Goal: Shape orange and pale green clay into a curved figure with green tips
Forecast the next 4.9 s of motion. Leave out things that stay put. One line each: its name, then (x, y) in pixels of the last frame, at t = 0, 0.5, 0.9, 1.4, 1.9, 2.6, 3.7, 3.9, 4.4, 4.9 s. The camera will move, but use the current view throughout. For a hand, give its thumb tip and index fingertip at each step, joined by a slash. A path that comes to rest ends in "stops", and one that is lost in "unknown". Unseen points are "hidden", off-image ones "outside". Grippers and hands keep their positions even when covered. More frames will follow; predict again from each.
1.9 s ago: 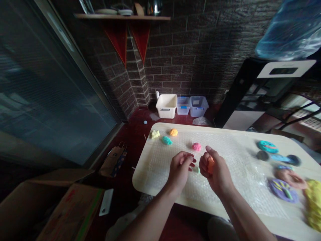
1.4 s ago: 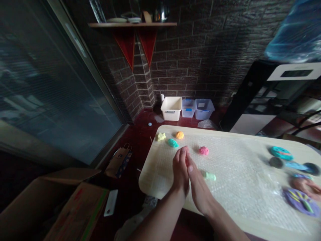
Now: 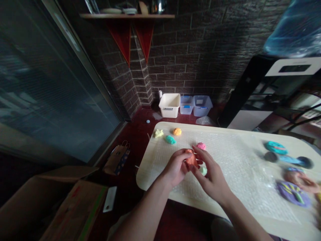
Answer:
orange clay piece: (190, 159) (181, 160) (181, 157) (183, 156) (194, 153) (194, 152) (199, 159) (198, 159) (198, 160) (197, 153)
left hand: (193, 155)/(192, 154) (183, 146)/(184, 160) (180, 141)/(181, 163) (180, 144)/(186, 154) (194, 149)/(194, 151) (199, 154)/(193, 154) (199, 154)/(199, 154) (198, 154)/(200, 155) (197, 152)/(199, 158) (203, 158)/(202, 153)
right hand: (191, 165)/(192, 147) (196, 163)/(193, 151) (194, 163)/(191, 152) (193, 163)/(191, 152) (193, 159)/(192, 153) (197, 158)/(194, 154) (198, 158)/(195, 158) stops

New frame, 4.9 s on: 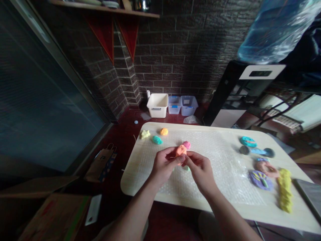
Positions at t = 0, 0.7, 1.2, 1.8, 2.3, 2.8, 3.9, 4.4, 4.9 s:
orange clay piece: (181, 152) (183, 154) (191, 161) (188, 161) (181, 156) (186, 152) (187, 151) (180, 143) (179, 150)
left hand: (186, 156)/(186, 151) (185, 153)/(186, 150) (197, 163)/(197, 158) (194, 167)/(192, 159) (183, 155)/(183, 151) (187, 149)/(187, 150) (191, 153)/(190, 148) (184, 145)/(183, 144) (191, 149)/(179, 159)
right hand: (182, 156)/(180, 157) (184, 154)/(183, 149) (197, 163)/(191, 155) (191, 164)/(187, 156) (183, 158)/(180, 161) (192, 153)/(188, 158) (193, 153)/(190, 150) (189, 151)/(188, 149) (193, 146)/(189, 151)

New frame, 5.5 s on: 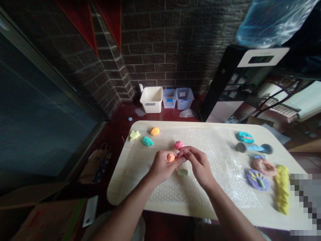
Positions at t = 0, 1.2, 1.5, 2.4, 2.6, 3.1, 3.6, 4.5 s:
orange clay piece: (171, 158) (178, 168) (178, 162) (177, 158) (179, 155) (175, 152) (177, 154) (181, 156)
left hand: (186, 158)/(179, 167) (183, 170)/(181, 147) (184, 170)/(184, 157) (183, 159)/(183, 159) (180, 154)/(183, 159) (183, 156)/(182, 148) (181, 152)/(184, 153) (178, 152)/(182, 155)
right hand: (184, 149)/(180, 155) (174, 158)/(176, 168) (179, 153)/(182, 168) (183, 150)/(182, 158) (181, 156)/(178, 155) (185, 149)/(185, 151) (185, 153)/(184, 155) (186, 156)/(181, 152)

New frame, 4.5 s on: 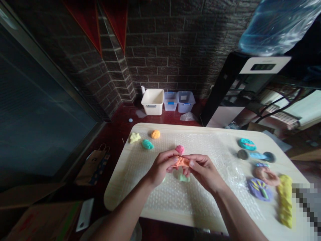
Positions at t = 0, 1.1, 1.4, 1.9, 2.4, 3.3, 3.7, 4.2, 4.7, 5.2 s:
orange clay piece: (182, 162) (171, 175) (169, 167) (169, 165) stops
left hand: (180, 158)/(183, 161) (169, 158)/(169, 178) (163, 157)/(166, 168) (172, 168)/(175, 161) (172, 166)/(169, 158) (173, 166)/(172, 156) (176, 167)/(173, 160) stops
right hand: (188, 163)/(182, 158) (173, 178)/(169, 174) (172, 172)/(170, 164) (176, 164)/(175, 163) (178, 163)/(172, 166) (175, 169)/(175, 161) stops

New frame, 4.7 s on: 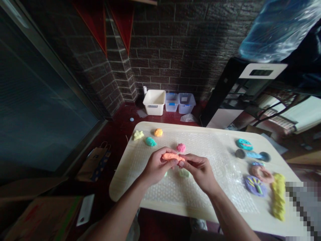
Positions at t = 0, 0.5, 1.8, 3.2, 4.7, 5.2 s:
left hand: (179, 160)/(177, 155) (178, 162)/(177, 154) (180, 162)/(175, 153) (170, 164)/(170, 152) (177, 160)/(177, 153) (178, 163)/(175, 155)

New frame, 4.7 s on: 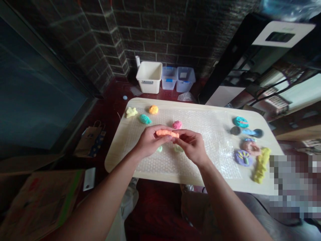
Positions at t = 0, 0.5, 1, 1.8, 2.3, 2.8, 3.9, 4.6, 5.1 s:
orange clay piece: (167, 133) (166, 135) (167, 135) (167, 134) (170, 135) (165, 132) (151, 138) (157, 145) (158, 142)
left hand: (173, 137)/(173, 130) (173, 139)/(171, 132) (173, 139)/(171, 132) (173, 138)/(171, 132) (173, 140)/(171, 129) (168, 127)/(168, 128) (150, 112)/(147, 135) (168, 126)/(162, 142) (172, 128)/(161, 144)
right hand: (172, 140)/(172, 134) (173, 139)/(171, 136) (172, 140)/(173, 136) (172, 141)/(172, 135) (172, 140)/(172, 137) (169, 141)/(167, 138) (178, 134)/(173, 142) (185, 132)/(175, 141) (185, 132)/(175, 141)

